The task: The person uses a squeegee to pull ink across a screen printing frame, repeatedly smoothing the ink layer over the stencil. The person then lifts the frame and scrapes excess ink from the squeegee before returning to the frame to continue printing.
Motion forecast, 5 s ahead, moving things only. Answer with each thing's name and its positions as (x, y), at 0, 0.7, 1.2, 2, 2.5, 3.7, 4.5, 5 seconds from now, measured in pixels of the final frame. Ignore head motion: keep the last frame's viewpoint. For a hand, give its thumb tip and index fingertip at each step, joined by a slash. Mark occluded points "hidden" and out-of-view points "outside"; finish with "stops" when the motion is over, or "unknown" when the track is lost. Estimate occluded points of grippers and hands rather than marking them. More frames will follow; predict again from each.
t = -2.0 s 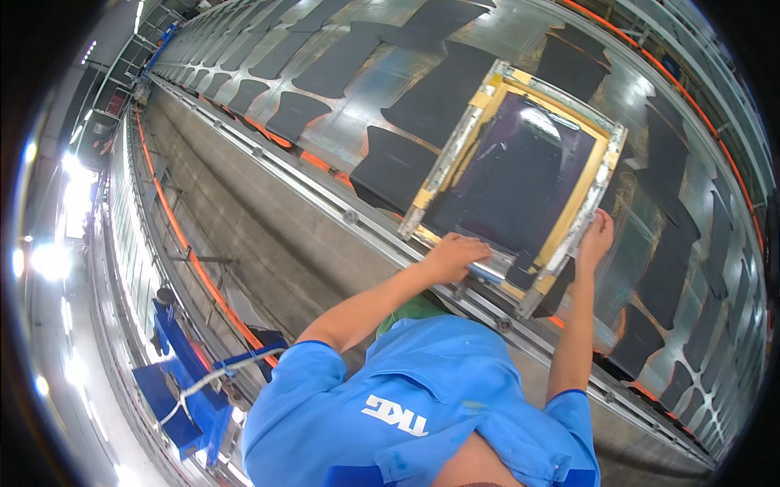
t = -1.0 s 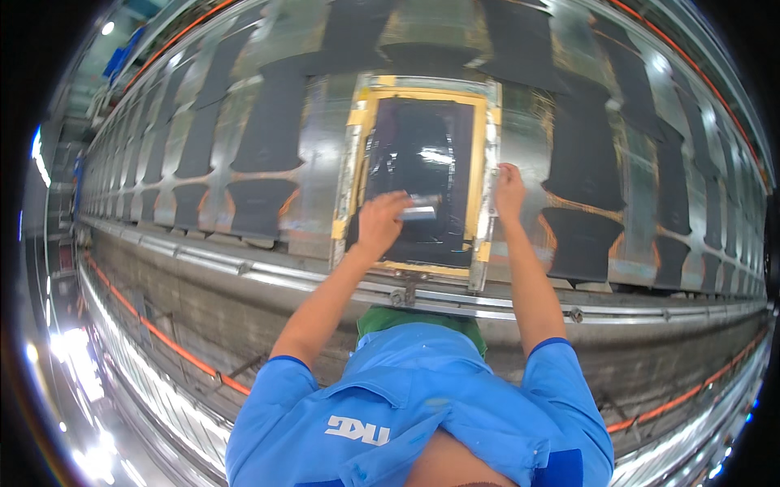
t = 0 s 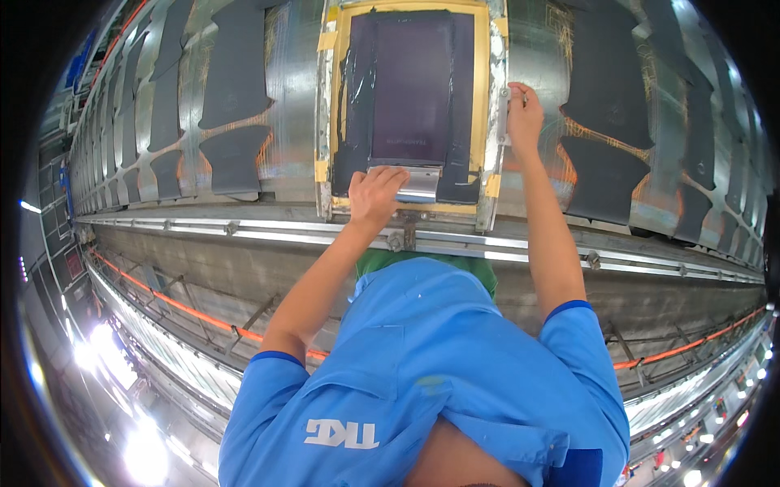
screen printing frame with yellow tape: (411, 100) (410, 107) (410, 108) (407, 109) (294, 115) (245, 129) (241, 133) (237, 135)
metal squeegee: (408, 181) (417, 126) (405, 59) (410, 193) (320, 175) (235, 139) (232, 196) (235, 82)
left hand: (390, 181)/(407, 175) (394, 125)/(411, 118) (389, 60)/(394, 53) (396, 194)/(408, 188) (315, 191)/(320, 168) (229, 150)/(233, 134) (226, 199)/(230, 194) (225, 89)/(231, 78)
right hand: (515, 89)/(510, 87) (514, 93)/(510, 90) (514, 95)/(510, 91) (510, 89)/(506, 87) (396, 73)/(398, 69) (299, 100)/(306, 97) (299, 103)/(305, 100) (296, 105)/(302, 103)

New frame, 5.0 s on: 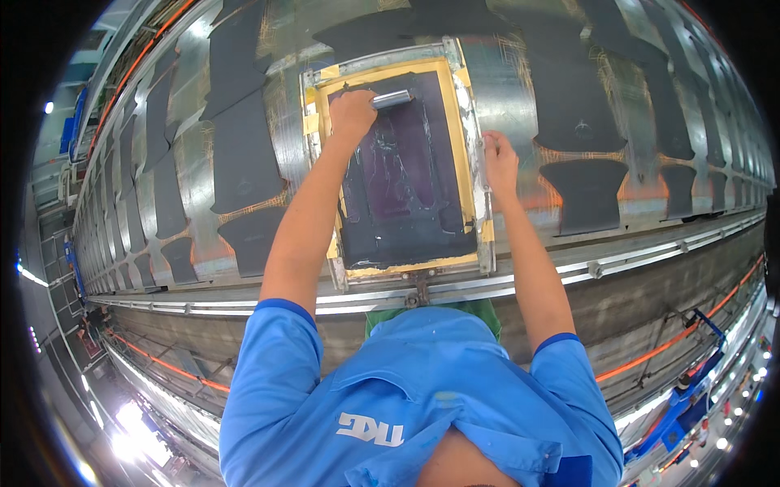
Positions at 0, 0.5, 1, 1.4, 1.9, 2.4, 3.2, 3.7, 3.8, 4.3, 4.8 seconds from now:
screen printing frame with yellow tape: (396, 166) (399, 166) (398, 167) (398, 168) (397, 169) (395, 168) (253, 206) (267, 203) (263, 206) stops
metal squeegee: (384, 101) (389, 126) (401, 172) (399, 186) (391, 103) (409, 248) (273, 267) (270, 270) (264, 246) (250, 163) (245, 147)
left hand: (370, 107)/(375, 95) (377, 128)/(383, 119) (385, 175)/(397, 167) (383, 191)/(394, 183) (374, 107)/(378, 101) (397, 254)/(408, 244) (265, 280)/(268, 263) (264, 282)/(267, 269) (258, 258)/(260, 243) (239, 172)/(246, 163) (234, 158)/(238, 148)
right hand: (488, 135)/(486, 134) (492, 139)/(489, 137) (491, 133)/(490, 131) (489, 136)/(486, 133) (487, 141)/(485, 139) (487, 127)/(484, 125) (316, 167)/(317, 162) (321, 166)/(324, 163) (320, 171)/(322, 166) stops

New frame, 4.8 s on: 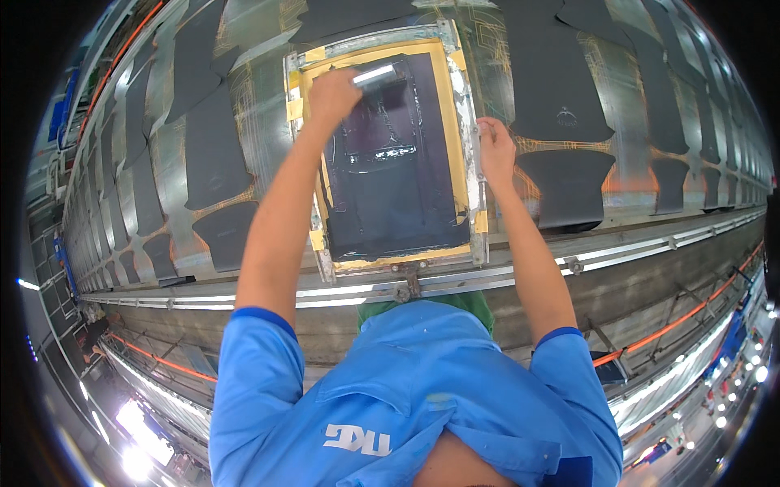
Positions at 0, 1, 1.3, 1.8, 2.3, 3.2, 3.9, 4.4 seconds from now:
screen printing frame with yellow tape: (386, 151) (385, 157) (387, 157) (385, 155) (386, 158) (370, 181) (389, 152) (403, 141)
metal squeegee: (370, 77) (367, 76) (380, 113) (388, 194) (375, 72) (400, 265) (413, 235) (438, 237)
left hand: (354, 88)/(358, 77) (350, 83)/(352, 73) (362, 115)/(371, 106) (369, 200)/(383, 187) (360, 78)/(362, 68) (386, 275)/(394, 260) (404, 248)/(408, 237) (427, 247)/(430, 232)
right hand: (484, 122)/(481, 120) (483, 124)/(480, 121) (481, 124)/(479, 121) (479, 119)/(476, 117) (483, 129)/(480, 126) (482, 128)/(479, 124) (491, 116)/(488, 111) (527, 119)/(519, 118)

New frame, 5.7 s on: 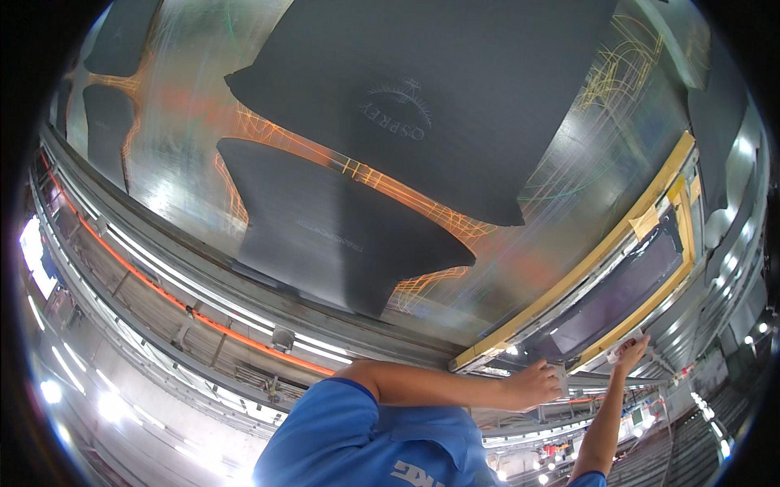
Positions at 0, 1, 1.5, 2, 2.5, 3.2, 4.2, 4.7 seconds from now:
screen printing frame with yellow tape: (603, 286) (617, 290) (623, 292) (627, 290) (619, 290) (616, 293) (613, 295) (606, 296)
metal squeegee: (551, 377) (555, 380) (559, 379) (577, 381) (576, 381) (574, 379) (572, 376) (567, 383)
left hand: (537, 401)/(553, 393) (541, 398)/(555, 391) (547, 398)/(554, 393) (551, 391)/(554, 388) (549, 392)/(553, 389) (546, 393)/(552, 389) (541, 396)/(552, 388) (534, 396)/(551, 388)

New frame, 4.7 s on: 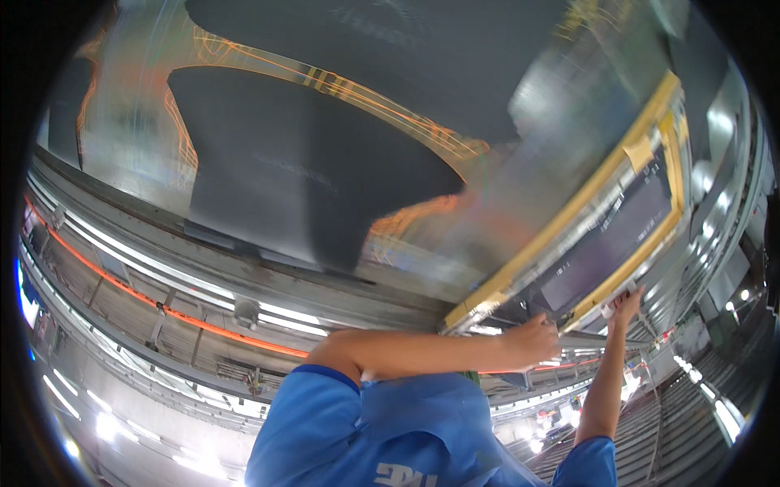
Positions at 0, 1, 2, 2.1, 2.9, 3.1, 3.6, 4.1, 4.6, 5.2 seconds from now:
screen printing frame with yellow tape: (595, 243) (590, 259) (586, 257) (585, 257) (583, 257) (586, 257) (586, 260) (581, 253) (589, 264) (570, 240)
metal squeegee: (568, 340) (532, 317) (652, 187) (645, 187) (639, 193) (605, 226) (648, 171) (522, 329) (648, 162) (520, 333)
left hand: (534, 358)/(552, 348) (518, 319)/(542, 312) (648, 186)/(656, 175) (639, 187)/(648, 178) (628, 196)/(638, 182) (599, 223)/(608, 219) (641, 172)/(648, 159) (514, 325)/(532, 324) (640, 164)/(645, 151) (510, 332)/(528, 330)
right hand: (640, 286)/(629, 284) (634, 260)/(633, 249) (627, 274)/(626, 264) (626, 273)/(625, 264) (626, 272)/(624, 263) (626, 273)/(624, 263) (623, 276)/(621, 266) (625, 271)/(623, 261) (625, 279)/(624, 269) (624, 264)/(622, 255)

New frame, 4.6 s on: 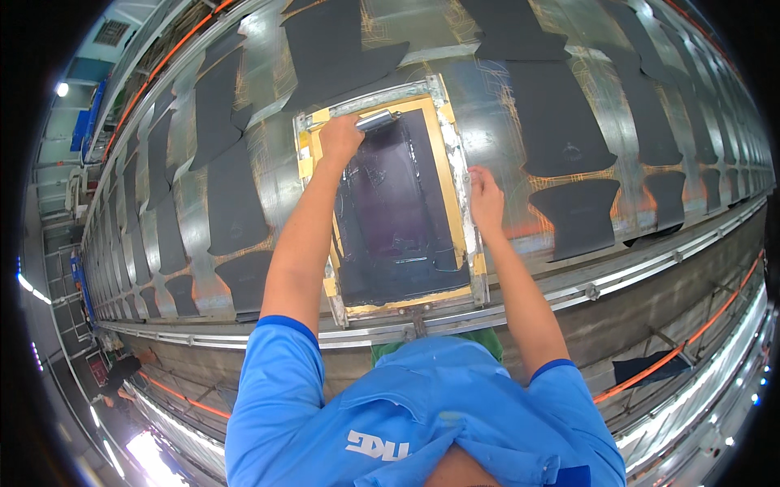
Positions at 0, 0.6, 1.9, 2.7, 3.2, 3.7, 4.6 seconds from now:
screen printing frame with yellow tape: (391, 206) (390, 206) (251, 244) (251, 243) (252, 245) stops
metal squeegee: (370, 123) (412, 285) (266, 312) (256, 252) (239, 215) (252, 261) (266, 296)
left hand: (359, 136)/(359, 126) (401, 288)/(409, 278) (263, 320)/(263, 306) (247, 259)/(251, 250) (232, 225)/(235, 214) (240, 261)/(247, 253) (258, 298)/(262, 291)
right hand: (477, 173)/(472, 168) (474, 164)/(470, 162) (297, 209)/(298, 204) (300, 213)/(302, 208) (300, 215)/(302, 210) (301, 214)/(304, 209) (303, 209)/(306, 205)

